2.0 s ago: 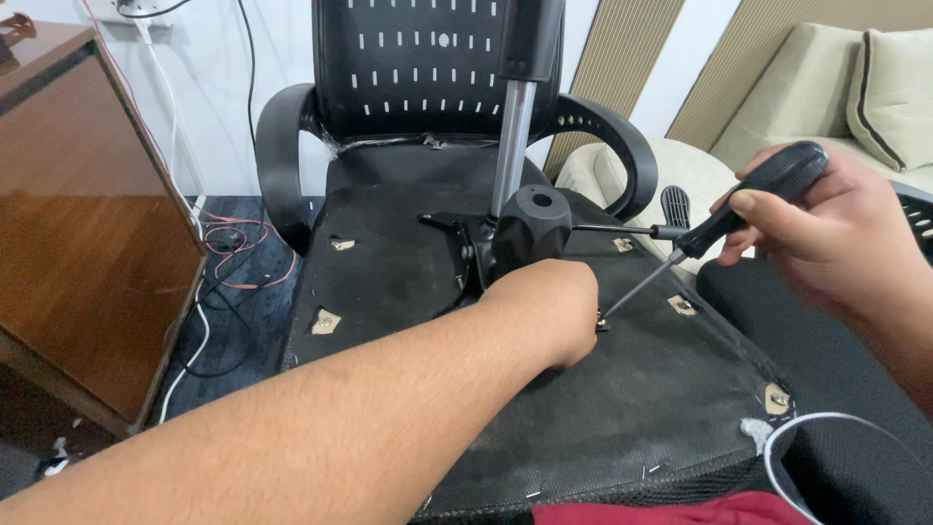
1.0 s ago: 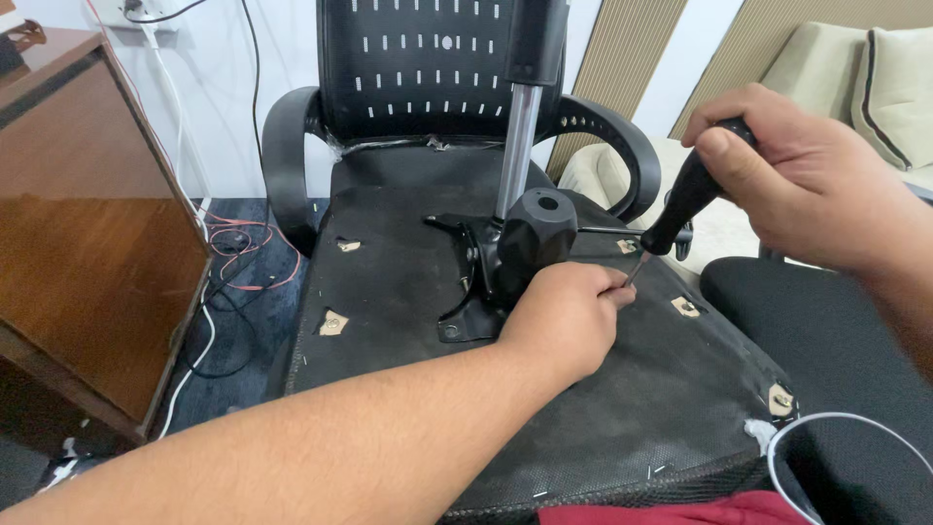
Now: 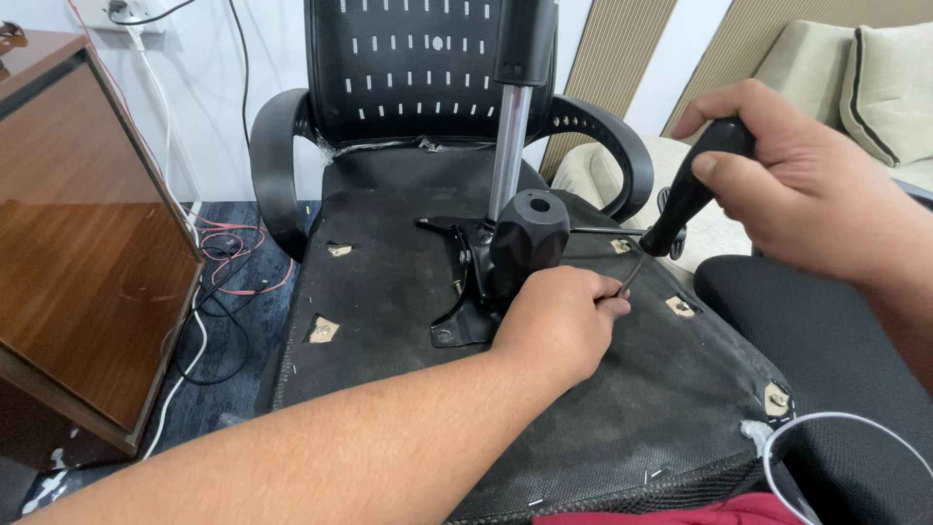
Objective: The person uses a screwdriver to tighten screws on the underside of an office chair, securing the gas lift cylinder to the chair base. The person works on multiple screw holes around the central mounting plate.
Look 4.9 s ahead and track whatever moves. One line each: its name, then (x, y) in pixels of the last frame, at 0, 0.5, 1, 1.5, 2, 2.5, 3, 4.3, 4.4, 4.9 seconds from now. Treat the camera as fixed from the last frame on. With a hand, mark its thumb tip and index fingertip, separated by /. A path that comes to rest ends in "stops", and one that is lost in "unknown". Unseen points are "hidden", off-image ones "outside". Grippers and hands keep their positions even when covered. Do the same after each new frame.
right hand: (696, 163)/(674, 130) (681, 165)/(714, 140) (694, 166)/(681, 130) (698, 175)/(692, 147) (697, 188)/(699, 145) (721, 169)/(689, 146) (705, 180)/(685, 136) (702, 176)/(708, 152) (704, 177)/(703, 146) (720, 170)/(691, 133)

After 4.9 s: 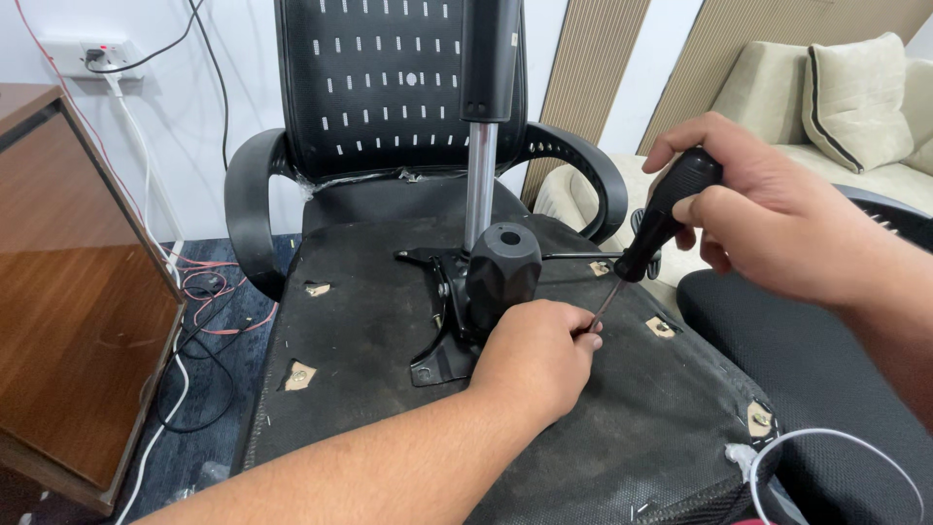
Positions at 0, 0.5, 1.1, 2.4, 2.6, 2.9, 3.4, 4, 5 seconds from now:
right hand: (676, 200)/(647, 165) (670, 207)/(668, 181) (668, 203)/(649, 172) (673, 195)/(649, 173) (678, 206)/(675, 181) (664, 208)/(673, 197) (668, 214)/(654, 176) (666, 217)/(674, 189) (674, 213)/(645, 165)

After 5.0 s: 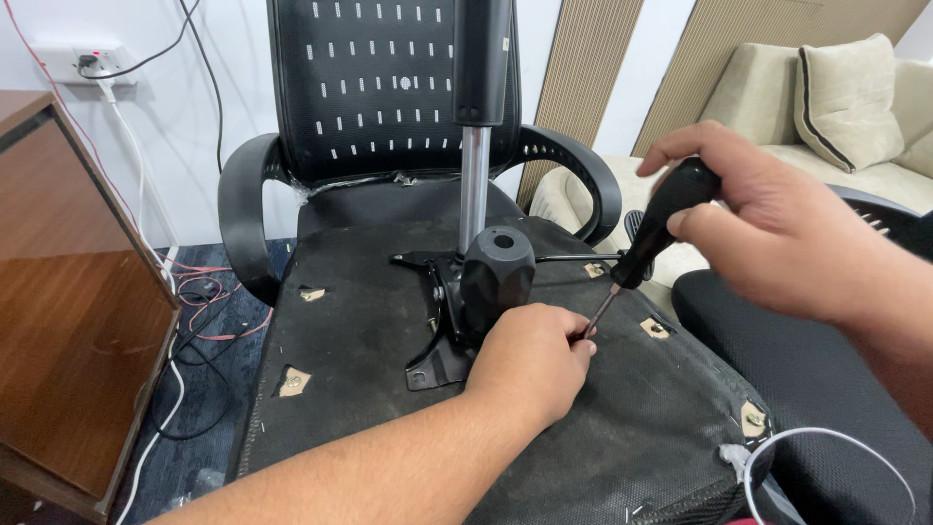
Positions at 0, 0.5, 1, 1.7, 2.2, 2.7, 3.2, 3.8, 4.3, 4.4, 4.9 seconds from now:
right hand: (667, 215)/(638, 166) (666, 211)/(653, 180) (664, 213)/(665, 195) (667, 216)/(668, 187) (658, 219)/(665, 188) (675, 216)/(654, 182) (667, 212)/(664, 191) (667, 221)/(665, 186) (675, 216)/(658, 190) (660, 214)/(661, 188) (668, 216)/(674, 207)

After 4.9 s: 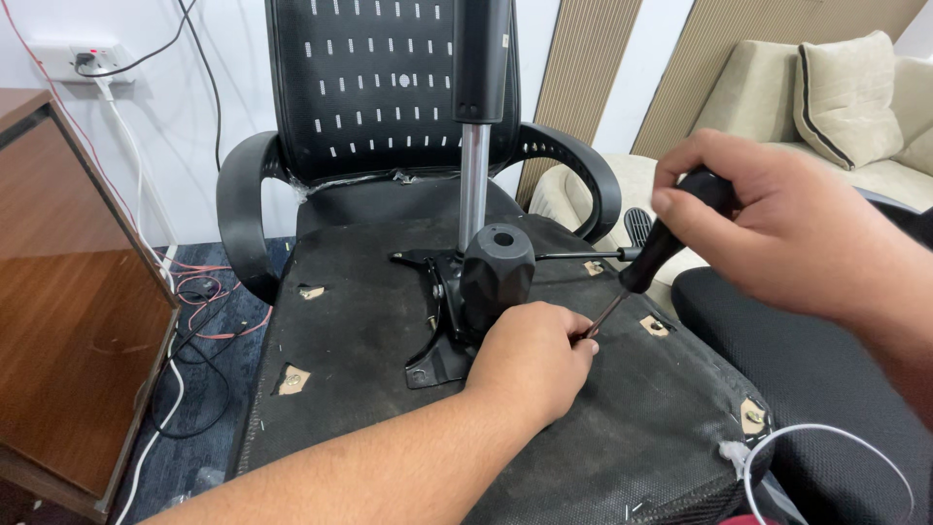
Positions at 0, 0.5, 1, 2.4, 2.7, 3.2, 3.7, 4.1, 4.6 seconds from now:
right hand: (669, 212)/(675, 203) (673, 206)/(665, 170) (672, 218)/(648, 178) (676, 210)/(681, 195) (679, 205)/(677, 184) (670, 212)/(682, 201) (680, 213)/(654, 175) (675, 215)/(657, 175) (671, 220)/(654, 187)

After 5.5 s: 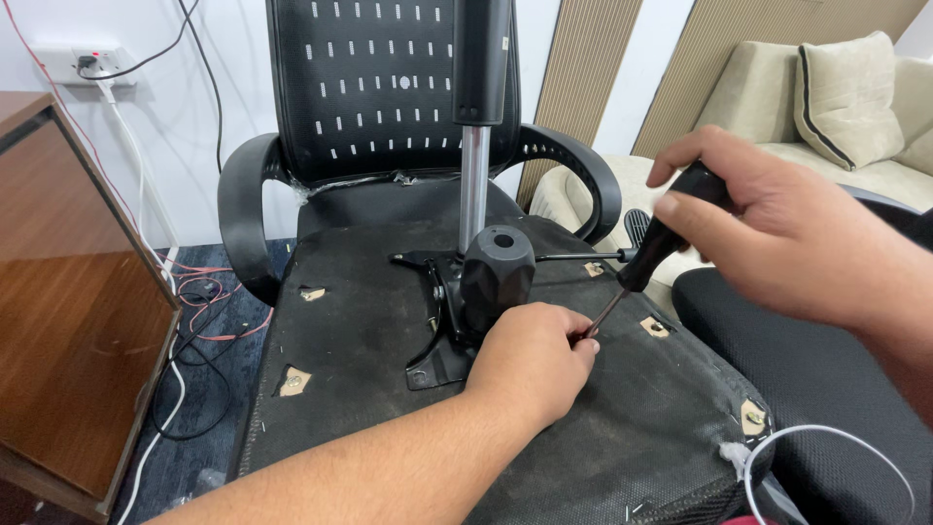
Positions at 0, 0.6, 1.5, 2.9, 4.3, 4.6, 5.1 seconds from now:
right hand: (665, 210)/(661, 190) (668, 217)/(664, 198) (680, 219)/(656, 183) (672, 213)/(681, 198) (681, 225)/(671, 195) (668, 211)/(674, 202) (675, 215)/(677, 192)

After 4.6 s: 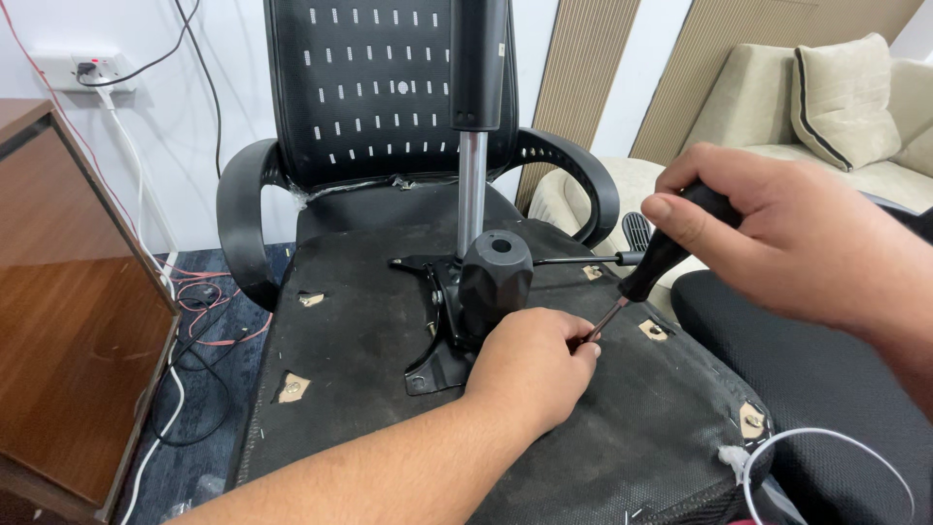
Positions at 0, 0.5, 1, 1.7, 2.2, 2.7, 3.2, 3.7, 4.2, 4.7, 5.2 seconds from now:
black-handled screwdriver: (662, 255) (659, 252) (655, 250) (655, 247) (654, 249) (657, 254) (659, 251) (651, 250) (653, 254) (682, 236) (692, 234)
left hand: (595, 348)/(596, 348) (595, 347)/(595, 344) (597, 348)/(597, 345) (594, 346)/(594, 349) (596, 351)/(596, 351) (595, 348)/(595, 346) (595, 348)/(596, 345) (597, 350)/(597, 347) (599, 351)/(598, 346) (576, 353)/(584, 344) (574, 366)/(584, 340)
right hand: (665, 215)/(671, 206) (672, 219)/(674, 196) (670, 221)/(649, 189) (675, 214)/(659, 187) (666, 227)/(642, 184) (664, 222)/(671, 203) (665, 217)/(675, 193) (660, 224)/(648, 179) (645, 229)/(666, 194) (682, 187)/(698, 166) (689, 190)/(703, 174)

